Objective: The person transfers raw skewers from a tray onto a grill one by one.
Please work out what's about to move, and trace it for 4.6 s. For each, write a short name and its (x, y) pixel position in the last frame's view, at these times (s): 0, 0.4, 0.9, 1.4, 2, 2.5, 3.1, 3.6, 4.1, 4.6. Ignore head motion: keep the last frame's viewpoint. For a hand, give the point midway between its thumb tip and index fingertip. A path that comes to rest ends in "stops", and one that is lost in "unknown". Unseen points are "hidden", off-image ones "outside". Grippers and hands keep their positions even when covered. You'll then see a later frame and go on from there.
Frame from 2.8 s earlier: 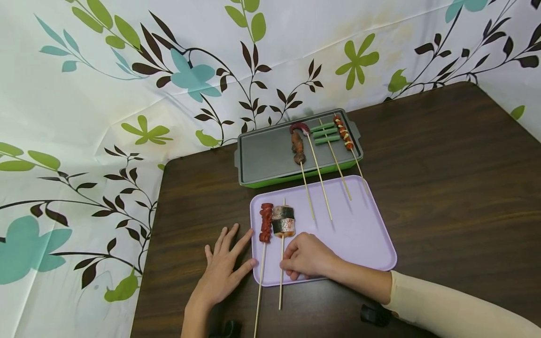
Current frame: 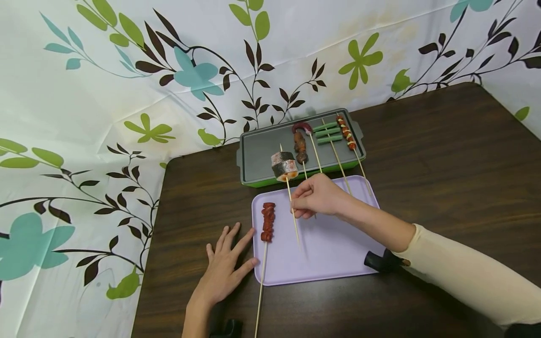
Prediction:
seaweed-wrapped roll skewer: (285, 169) (282, 157) (281, 152) stops
right hand: (289, 206) (283, 188) (281, 179) (281, 178) (284, 177) (284, 180) (295, 203) (282, 273) (267, 276) (263, 276)

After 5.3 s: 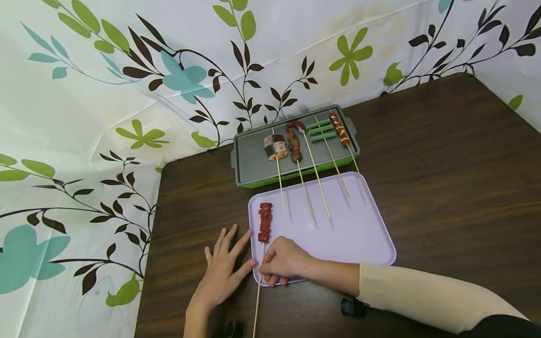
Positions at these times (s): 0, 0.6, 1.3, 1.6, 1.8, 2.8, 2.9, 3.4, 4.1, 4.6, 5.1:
red meat skewer: (265, 224) (266, 224) (269, 224) (269, 224) (269, 224) (251, 196) (252, 186) (252, 157) (255, 153) stops
right hand: (258, 278) (263, 276) (276, 276) (277, 276) (278, 276) (262, 249) (261, 238) (253, 198) (254, 188) stops

